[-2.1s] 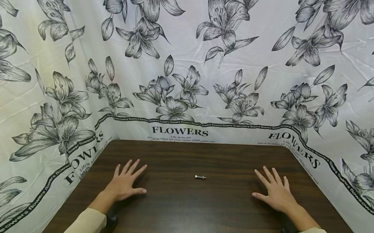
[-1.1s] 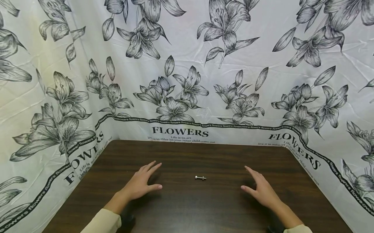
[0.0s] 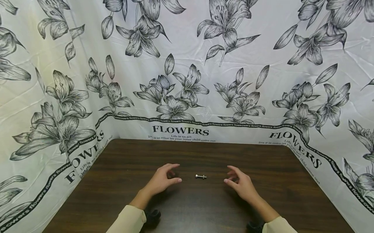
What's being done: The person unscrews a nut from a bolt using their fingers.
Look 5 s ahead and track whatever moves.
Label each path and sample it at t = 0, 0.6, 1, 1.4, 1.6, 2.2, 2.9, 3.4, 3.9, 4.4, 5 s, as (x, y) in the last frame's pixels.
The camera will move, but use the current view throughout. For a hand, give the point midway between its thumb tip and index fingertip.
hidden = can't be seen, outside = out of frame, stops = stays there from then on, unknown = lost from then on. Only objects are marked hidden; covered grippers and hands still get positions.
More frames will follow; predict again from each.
silver bolt: (200, 176) (200, 176) (200, 176) (200, 176) (200, 177) (200, 177) (201, 172) (203, 165) (203, 162) (202, 164) (204, 166)
small silver nut: (204, 177) (204, 177) (204, 177) (204, 177) (204, 177) (203, 177) (205, 172) (208, 165) (208, 162) (207, 163) (208, 167)
left hand: (176, 173) (187, 174) (189, 174) (192, 175) (193, 176) (194, 177) (195, 173) (197, 165) (197, 163) (197, 165) (198, 168)
right hand: (223, 174) (211, 176) (206, 176) (202, 177) (202, 178) (201, 179) (203, 174) (206, 167) (206, 163) (205, 164) (205, 169)

